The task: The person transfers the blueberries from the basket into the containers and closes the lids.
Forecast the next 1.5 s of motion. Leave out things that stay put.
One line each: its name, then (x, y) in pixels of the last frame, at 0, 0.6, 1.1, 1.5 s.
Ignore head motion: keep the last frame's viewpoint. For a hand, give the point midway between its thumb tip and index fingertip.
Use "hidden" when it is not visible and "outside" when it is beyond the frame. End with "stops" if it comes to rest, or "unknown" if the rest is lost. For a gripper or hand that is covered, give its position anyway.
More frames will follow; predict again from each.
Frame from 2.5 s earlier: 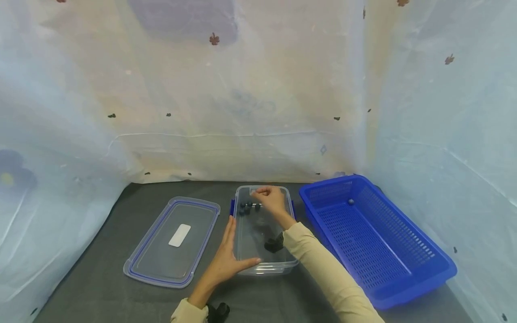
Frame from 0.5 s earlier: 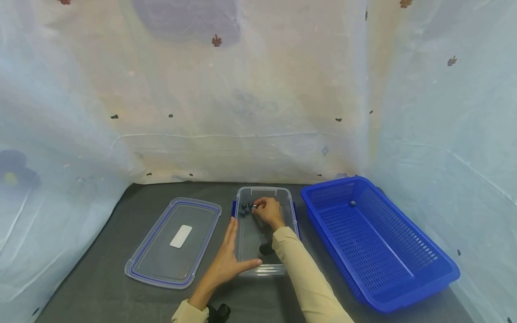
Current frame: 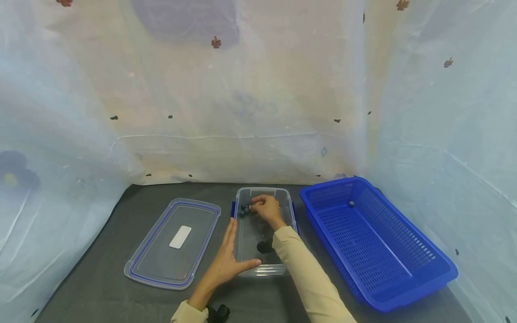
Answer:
right hand: (248, 205) (256, 191) (274, 181) (298, 175)

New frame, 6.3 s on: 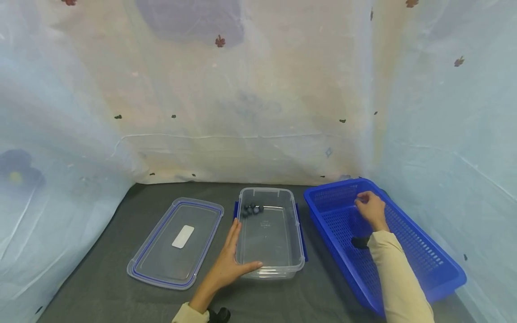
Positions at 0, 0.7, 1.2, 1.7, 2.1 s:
blueberry: (356, 198) (356, 189) (353, 184) (333, 180) (311, 184)
right hand: (357, 199) (356, 190) (350, 185) (329, 182) (308, 185)

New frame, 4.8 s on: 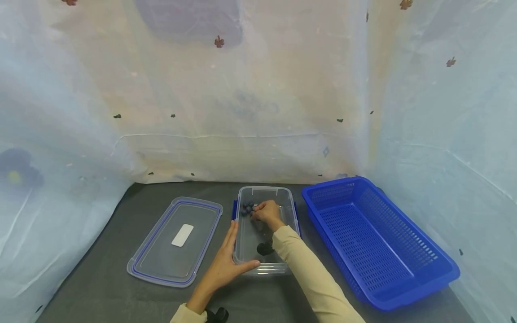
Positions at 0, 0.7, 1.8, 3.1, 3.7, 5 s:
clear lid with blue seal: (178, 241) (178, 241) (178, 241) (177, 242) (172, 237) (201, 209)
left hand: (243, 241) (241, 241) (186, 224) (150, 233) (138, 236) (165, 213)
right hand: (250, 217) (247, 195) (194, 234) (202, 242) (201, 236) (231, 199)

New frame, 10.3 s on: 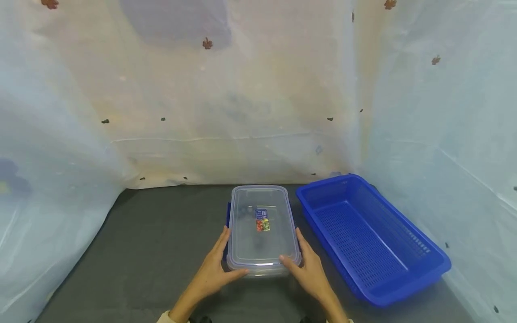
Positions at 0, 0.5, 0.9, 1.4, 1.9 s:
clear lid with blue seal: (262, 226) (258, 224) (259, 225) (254, 216) (253, 217)
clear plastic container with blue latches: (261, 233) (258, 231) (259, 233) (254, 224) (253, 225)
left hand: (235, 249) (232, 248) (230, 249) (226, 240) (221, 229)
right hand: (286, 242) (281, 244) (279, 247) (278, 236) (280, 226)

